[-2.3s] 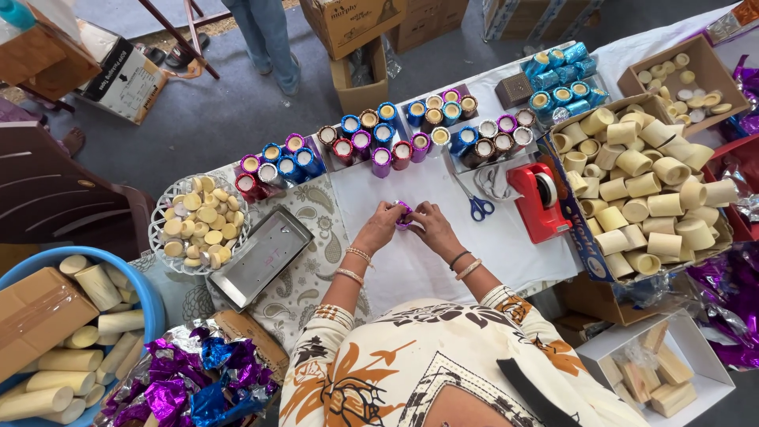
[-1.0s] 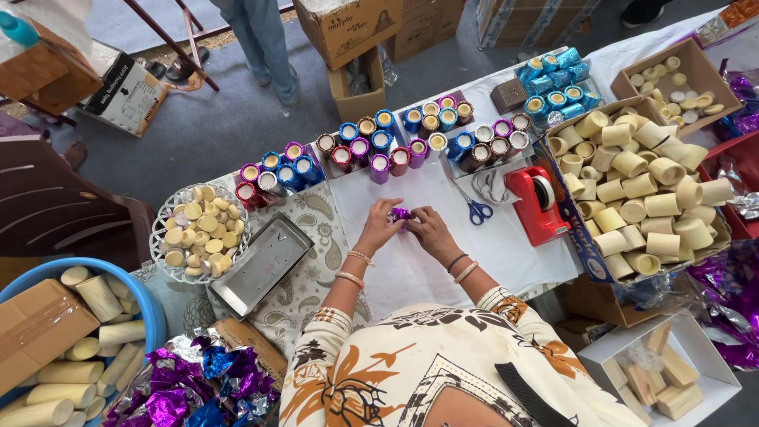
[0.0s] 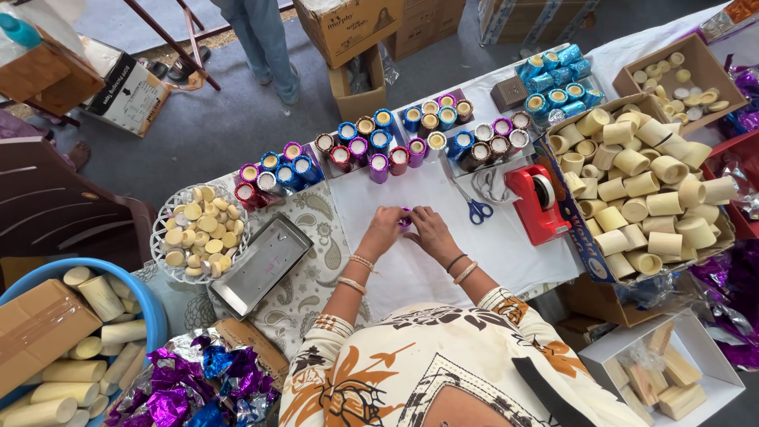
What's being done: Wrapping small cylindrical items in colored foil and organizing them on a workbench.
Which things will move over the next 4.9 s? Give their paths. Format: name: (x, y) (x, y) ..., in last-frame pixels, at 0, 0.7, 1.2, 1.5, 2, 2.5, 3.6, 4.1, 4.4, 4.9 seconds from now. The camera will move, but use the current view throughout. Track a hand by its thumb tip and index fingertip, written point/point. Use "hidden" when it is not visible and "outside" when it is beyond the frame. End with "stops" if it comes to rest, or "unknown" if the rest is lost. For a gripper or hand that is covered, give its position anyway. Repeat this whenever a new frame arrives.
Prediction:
left hand: (397, 223)/(406, 213) (396, 215)/(394, 204) (390, 217)/(391, 206) (389, 225)/(400, 214) (388, 227)/(399, 220) (389, 224)/(400, 215) (388, 223)/(398, 212) (391, 227)/(397, 220) (393, 227)/(397, 221) (398, 212)/(395, 210)

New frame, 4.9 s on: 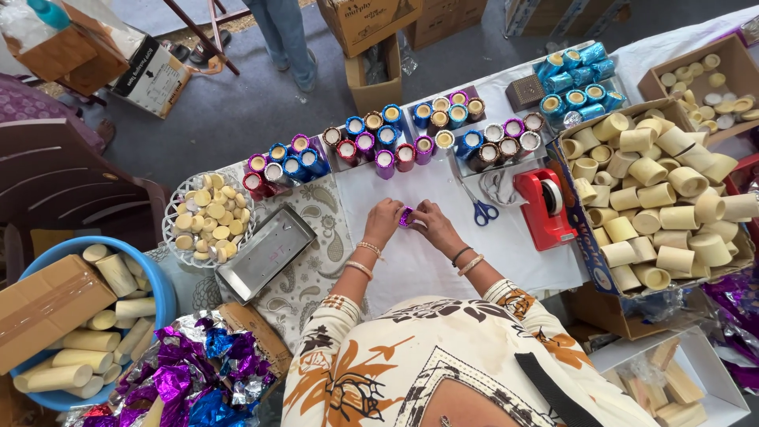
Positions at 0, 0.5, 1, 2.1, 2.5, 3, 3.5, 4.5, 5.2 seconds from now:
left hand: (403, 208)/(401, 206) (402, 209)/(400, 205) (396, 231)/(401, 215) (396, 231)/(402, 214) (395, 229)/(402, 216) (388, 225)/(391, 211) (382, 221)/(379, 211) (209, 249)/(207, 252) (286, 221)/(273, 219)
right hand: (411, 226)/(408, 218) (411, 227)/(407, 219) (412, 225)/(412, 211) (412, 228)/(410, 216) (412, 225)/(408, 219) (411, 223)/(409, 208) (402, 216)/(406, 199) (412, 213)/(415, 206) (429, 214)/(425, 217)

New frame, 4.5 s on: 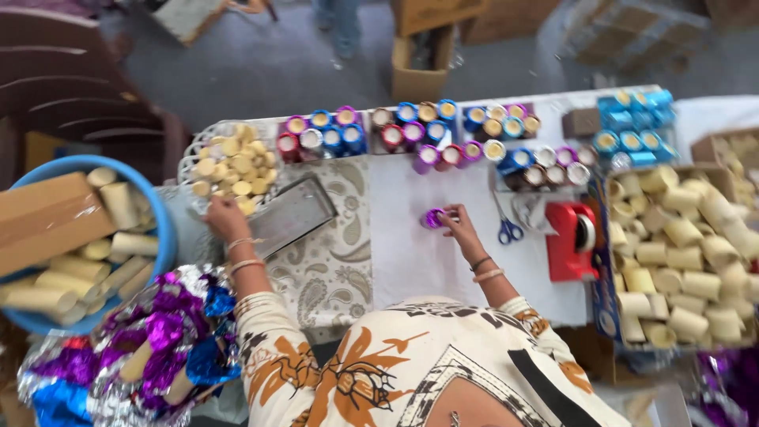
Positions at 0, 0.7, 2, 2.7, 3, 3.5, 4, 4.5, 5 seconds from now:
purple foil-wrapped tube: (433, 218) (430, 217) (432, 218) (431, 216) (428, 223) (418, 213) (384, 169) (378, 167) (390, 155)
small round disc cap: hidden hidden (433, 217) (431, 215) (430, 221) (419, 210) (385, 166) (379, 164) (391, 150)
left hand: (228, 199)/(226, 202) (316, 192)/(305, 187) (434, 235)/(430, 218) (426, 236)/(418, 207) (432, 239)/(425, 210) (427, 222)/(417, 200) (396, 177)/(379, 161) (392, 174)/(373, 158) (400, 225)/(384, 201)
right hand: (441, 216)/(444, 209) (458, 221)/(452, 222) (447, 220)/(442, 212) (462, 226)/(461, 218) (467, 256)/(468, 238) stops

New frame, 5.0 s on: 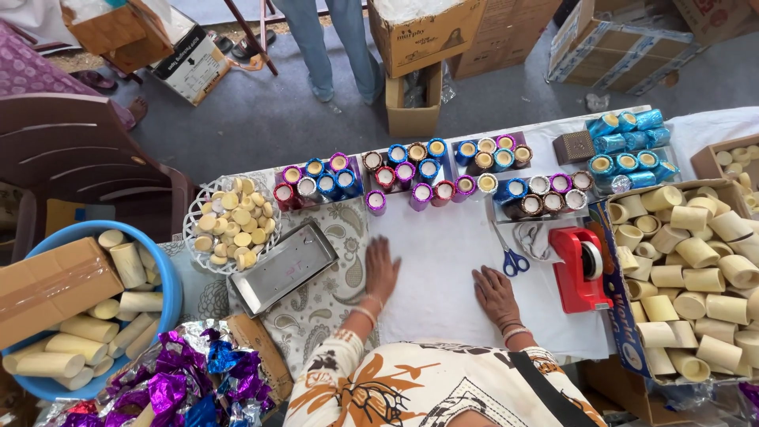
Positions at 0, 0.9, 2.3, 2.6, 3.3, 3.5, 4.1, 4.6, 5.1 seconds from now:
cream cardboard tube: hidden hidden (69, 330) (180, 309) (414, 266) (401, 263) (439, 247) (425, 226) (412, 224)
white wiping cloth: (531, 241) (531, 241) (531, 241) (531, 241) (545, 231) (540, 243) (455, 256) (450, 243) (447, 249)
left hand: (402, 257)/(384, 235) (324, 298)/(320, 300) (79, 328)/(72, 330) unknown
right hand: (476, 286)/(475, 269) (468, 291)/(463, 274) (483, 286)/(484, 266) (525, 260)/(539, 242) (535, 240)/(537, 233) (526, 238)/(529, 238) (445, 233)/(449, 237) (446, 226)/(443, 228) (447, 240)/(453, 232)

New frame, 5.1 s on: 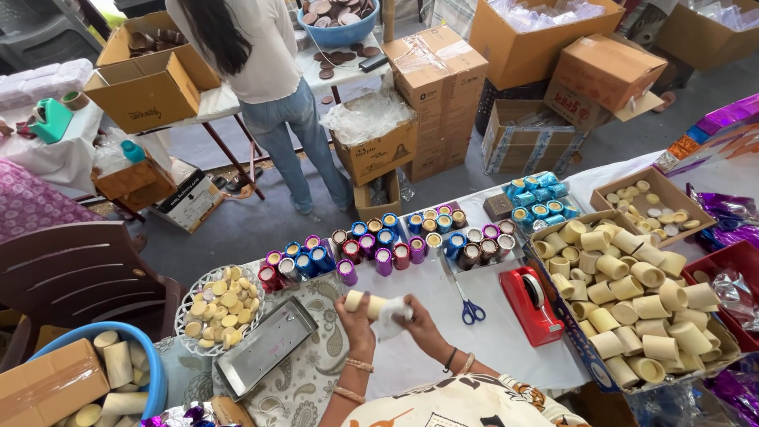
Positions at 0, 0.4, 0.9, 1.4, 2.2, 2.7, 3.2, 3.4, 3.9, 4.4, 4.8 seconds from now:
cream cardboard tube: (366, 305) (375, 318) (387, 314) (390, 319) (397, 340) (388, 331) (391, 344) (388, 334) (383, 328) (375, 338) (371, 322)
white wiping cloth: (393, 317) (399, 325) (412, 315) (414, 323) (412, 339) (405, 331) (402, 337) (399, 320) (390, 320) (409, 307) (382, 358)
left hand: (368, 295)/(350, 294) (371, 305)/(369, 303) (385, 320)/(381, 305) (386, 330)/(384, 306) (400, 356)/(394, 337) (389, 341)/(382, 324) (396, 360)/(391, 332) (385, 345)/(380, 331) (385, 340)/(379, 318) (372, 320)/(381, 317) (351, 305)/(374, 311)
right hand: (399, 313)/(403, 305) (399, 322)/(394, 304) (411, 307)/(408, 314) (410, 310)/(405, 317) (418, 335)/(405, 329) (406, 329)/(400, 323) (404, 337)/(387, 331) (396, 329)/(387, 320) (388, 327)/(385, 313) (406, 318)/(399, 297) (380, 366)/(360, 344)

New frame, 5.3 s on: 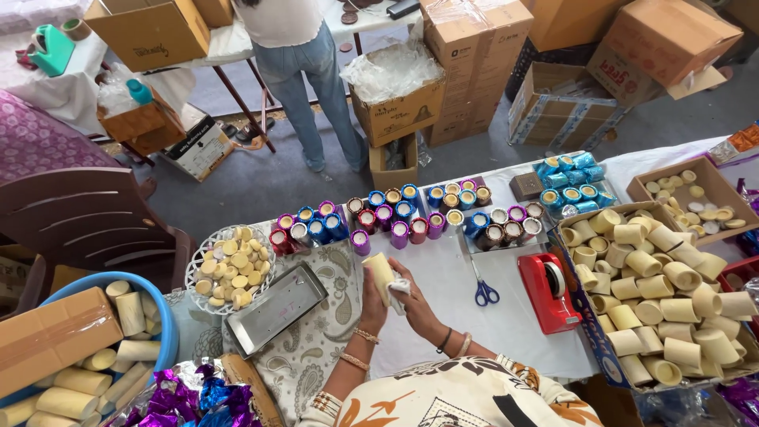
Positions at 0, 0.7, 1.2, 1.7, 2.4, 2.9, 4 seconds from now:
white wiping cloth: (400, 292) (418, 311) (477, 271) (481, 264) stops
blue foil sheet: hidden hidden hidden outside outside outside (225, 399)
left hand: (365, 268)/(378, 259) (408, 279)/(389, 261) (405, 294)/(390, 265) (340, 328)/(337, 317) (229, 388)/(227, 382) outside outside
right hand: (395, 289)/(391, 261) (415, 303)/(407, 305) (471, 280)/(482, 262) (447, 307)/(448, 302) (436, 318)/(441, 314) (435, 317)/(439, 313) (282, 361)/(268, 343)

